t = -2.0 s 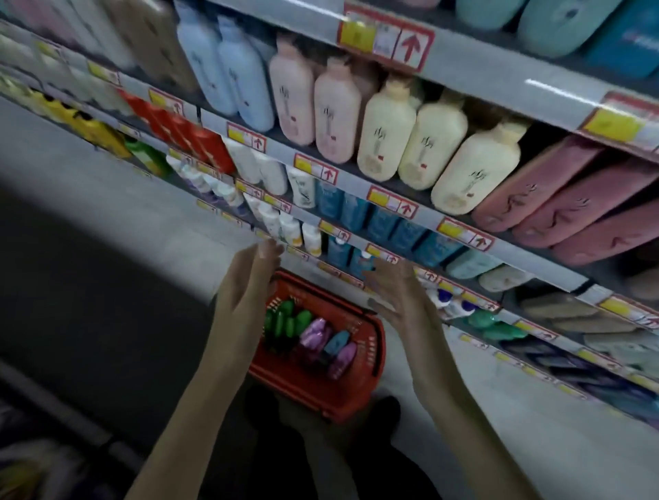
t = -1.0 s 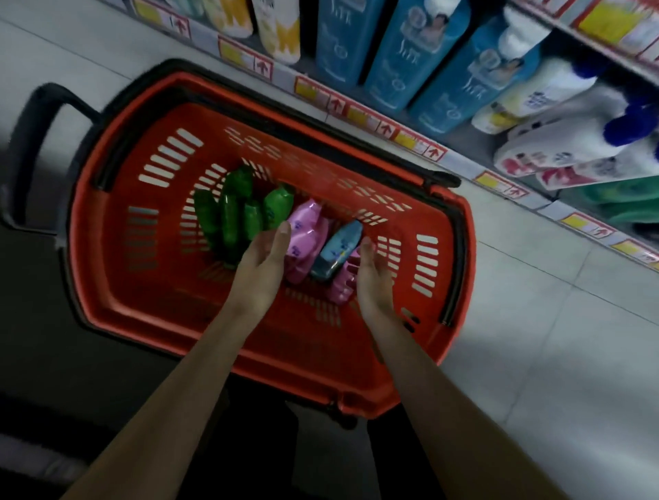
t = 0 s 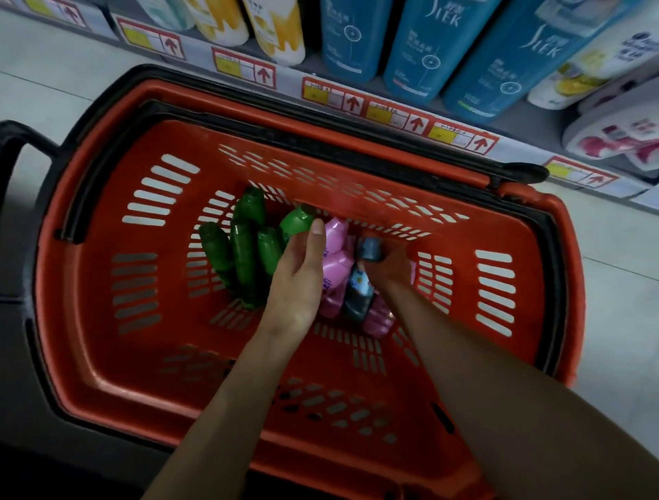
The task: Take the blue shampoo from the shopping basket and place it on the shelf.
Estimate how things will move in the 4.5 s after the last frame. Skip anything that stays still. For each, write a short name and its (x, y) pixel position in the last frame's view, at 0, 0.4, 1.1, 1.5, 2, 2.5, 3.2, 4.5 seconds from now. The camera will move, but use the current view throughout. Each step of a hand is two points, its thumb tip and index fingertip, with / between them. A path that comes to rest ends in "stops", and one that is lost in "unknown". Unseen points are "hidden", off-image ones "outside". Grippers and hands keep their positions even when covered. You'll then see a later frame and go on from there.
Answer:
blue shampoo bottle: (362, 280) (392, 305) hidden hidden hidden hidden hidden hidden
right hand: (360, 258)/(383, 252) (387, 304)/(408, 282) unknown

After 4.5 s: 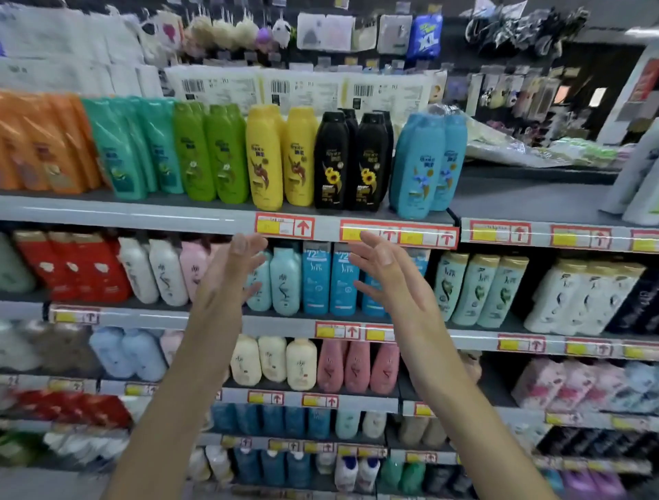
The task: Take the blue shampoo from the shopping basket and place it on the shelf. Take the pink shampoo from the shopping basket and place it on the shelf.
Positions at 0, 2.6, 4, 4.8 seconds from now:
pink shampoo bottle: outside outside outside (269, 489)
left hand: (238, 237)/(267, 234) outside outside (272, 480)/(275, 482)
right hand: (380, 253)/(358, 231) outside outside outside/(307, 499)

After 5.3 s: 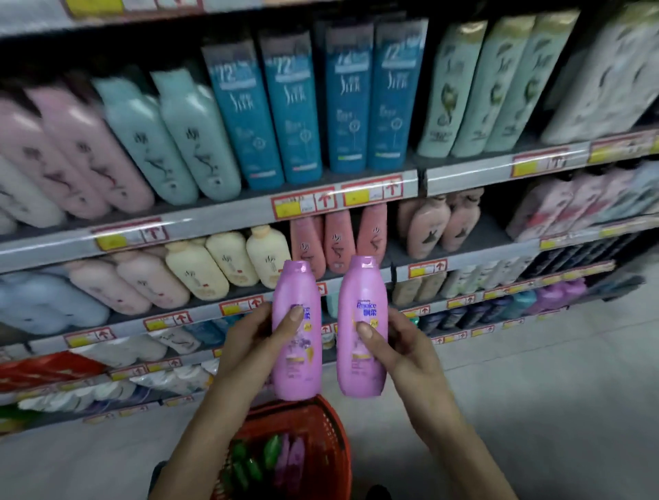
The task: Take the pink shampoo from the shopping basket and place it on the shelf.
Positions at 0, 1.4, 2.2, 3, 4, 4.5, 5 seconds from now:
pink shampoo bottle: (297, 330) outside outside outside outside stops
pink shampoo bottle: (362, 327) hidden outside outside outside stops

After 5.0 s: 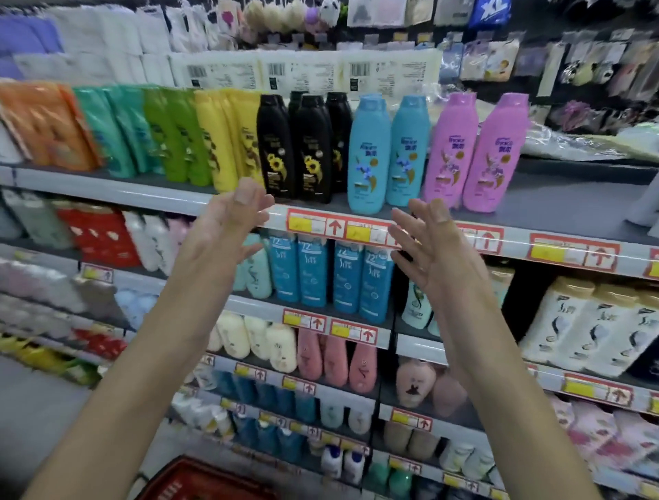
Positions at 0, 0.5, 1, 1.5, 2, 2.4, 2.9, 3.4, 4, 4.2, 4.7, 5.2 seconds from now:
left hand: (245, 185)/(270, 187) outside outside (6, 380)/(49, 374) (130, 396)/(149, 397) (171, 459)/(177, 460) outside outside outside outside outside outside
right hand: (436, 208)/(405, 199) (62, 334)/(121, 306) outside/(47, 358) (125, 368)/(130, 375) (182, 416)/(197, 416) (207, 474)/(205, 474) (235, 499)/outside outside outside outside outside outside

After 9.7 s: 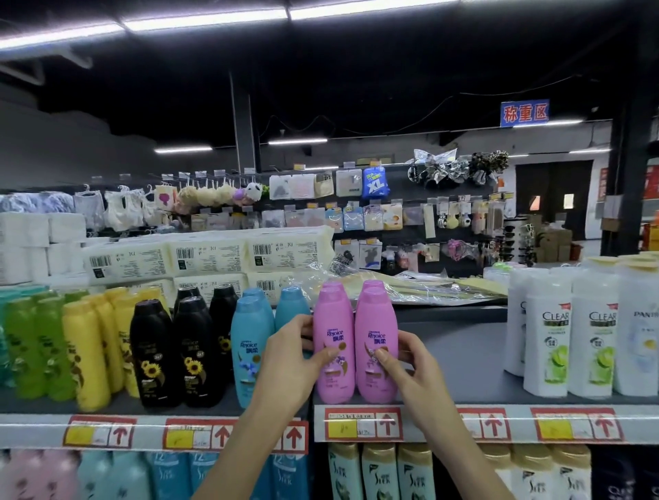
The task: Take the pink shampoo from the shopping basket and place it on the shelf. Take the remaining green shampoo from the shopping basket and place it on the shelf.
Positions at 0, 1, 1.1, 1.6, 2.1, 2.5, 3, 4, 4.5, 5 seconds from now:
left hand: (340, 349)/(326, 321) (152, 381)/(193, 336) (85, 408)/(151, 351) outside outside outside outside outside outside outside
right hand: (375, 351)/(379, 333) (326, 388)/(344, 338) (279, 416)/(309, 355) outside outside outside outside outside outside outside

